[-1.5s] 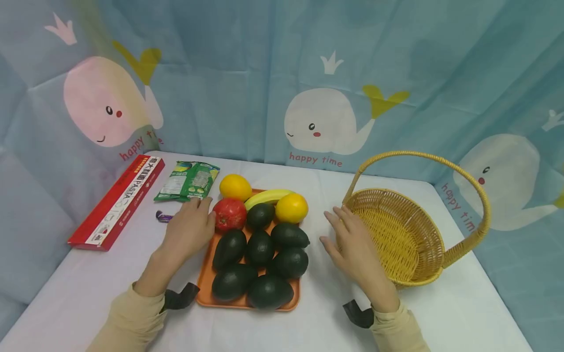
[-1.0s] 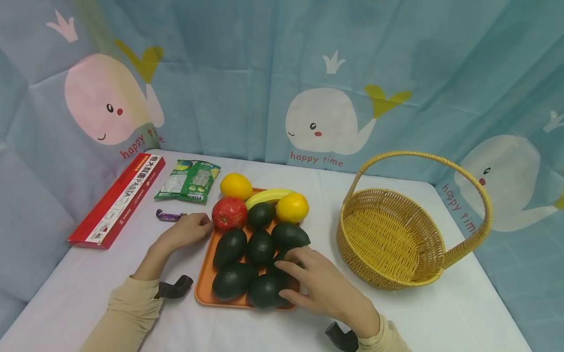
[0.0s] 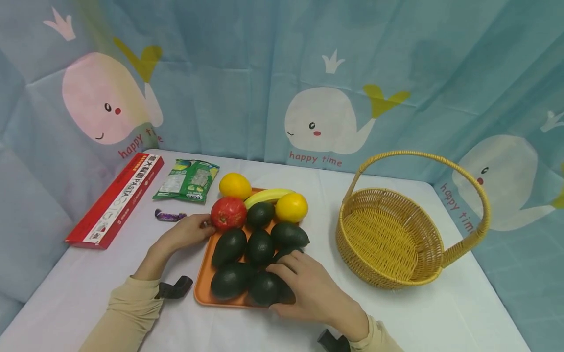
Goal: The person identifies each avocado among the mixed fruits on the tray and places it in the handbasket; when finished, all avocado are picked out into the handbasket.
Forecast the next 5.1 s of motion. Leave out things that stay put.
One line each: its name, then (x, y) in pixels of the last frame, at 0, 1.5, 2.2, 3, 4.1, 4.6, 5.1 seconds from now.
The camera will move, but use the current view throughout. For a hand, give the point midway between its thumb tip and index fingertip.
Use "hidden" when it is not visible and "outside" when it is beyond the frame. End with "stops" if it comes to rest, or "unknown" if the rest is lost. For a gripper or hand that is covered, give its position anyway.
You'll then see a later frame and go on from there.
dark green avocado: (269, 288) (358, 231) (356, 237) stops
dark green avocado: (287, 259) (287, 259) (287, 259) (283, 265) (350, 215) (378, 225) (380, 233)
right hand: (262, 291) (356, 231) (343, 217) (273, 271) (345, 218) (379, 226) (381, 237)

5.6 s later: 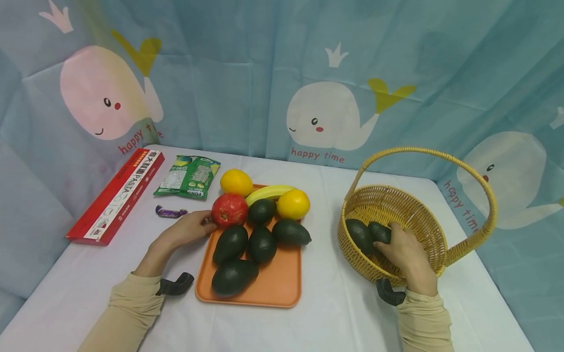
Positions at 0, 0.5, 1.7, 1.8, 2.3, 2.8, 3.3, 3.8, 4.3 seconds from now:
dark green avocado: (291, 233) (291, 233) (288, 234) (289, 235) (347, 216) (407, 226) (408, 241) (407, 244) hidden
right hand: (381, 237) (358, 212) (280, 239) (282, 238) (345, 218) (407, 226) (408, 241) (406, 244) (388, 228)

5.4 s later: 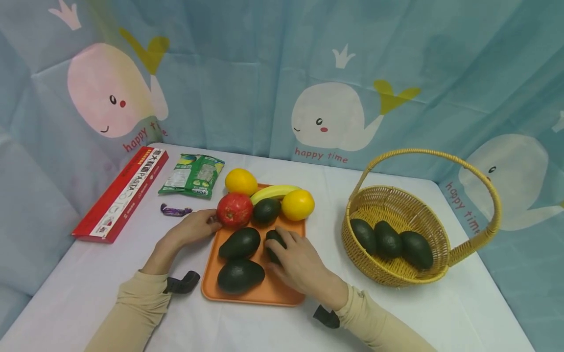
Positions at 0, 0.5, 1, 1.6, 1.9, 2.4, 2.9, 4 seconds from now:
dark green avocado: (274, 246) (285, 251) (361, 226) (385, 249) (382, 248) (377, 244) (375, 244) (374, 248)
right hand: (260, 257) (276, 253) (355, 228) (380, 250) (379, 250) (372, 248) (371, 246) (257, 261)

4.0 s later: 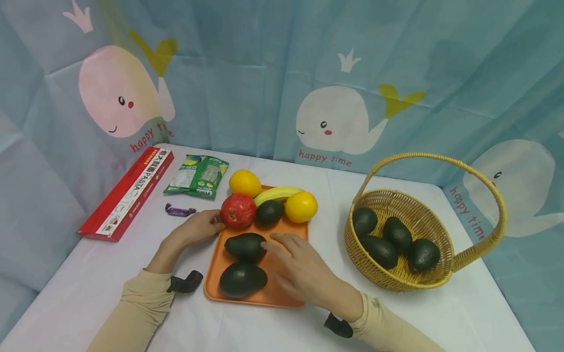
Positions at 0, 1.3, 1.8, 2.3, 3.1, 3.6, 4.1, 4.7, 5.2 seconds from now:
dark green avocado: (242, 280) (261, 277) (356, 233) (393, 244) (387, 236) (387, 233) (394, 236) (388, 234) (381, 243)
right hand: (260, 262) (253, 280) (349, 238) (389, 242) (385, 232) (383, 232) (388, 235) (386, 235) (377, 245)

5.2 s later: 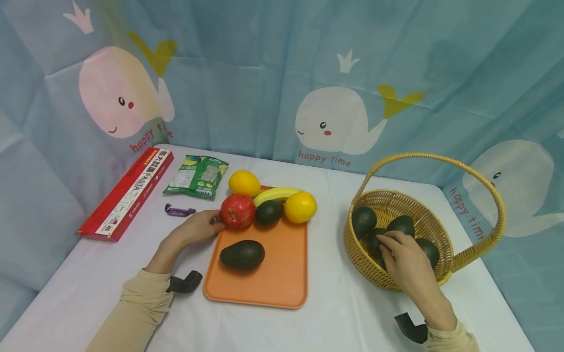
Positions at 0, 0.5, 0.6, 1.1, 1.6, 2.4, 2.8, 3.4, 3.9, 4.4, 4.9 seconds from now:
dark green avocado: (242, 255) (242, 255) (242, 255) (242, 255) (241, 256) (256, 269) (315, 241) (408, 257) (392, 256) (387, 252) (385, 253)
right hand: (376, 245) (366, 244) (360, 241) (280, 248) (242, 269) (245, 279) (306, 246) (398, 252) (388, 254) (383, 251) (381, 251)

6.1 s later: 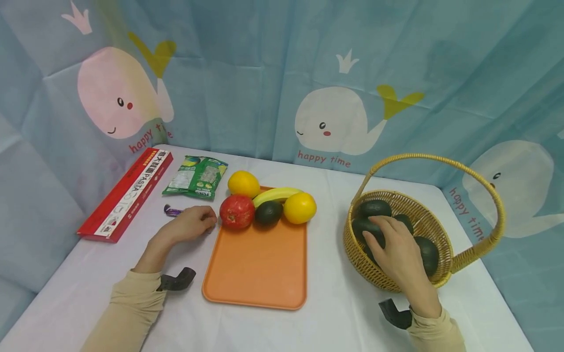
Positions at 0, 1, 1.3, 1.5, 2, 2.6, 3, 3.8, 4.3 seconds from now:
dark green avocado: (268, 212) (268, 212) (268, 212) (268, 212) (268, 212) (268, 212) (267, 214) (269, 213) (356, 212)
left hand: (208, 222) (223, 199) unknown
right hand: (364, 229) (339, 224) unknown

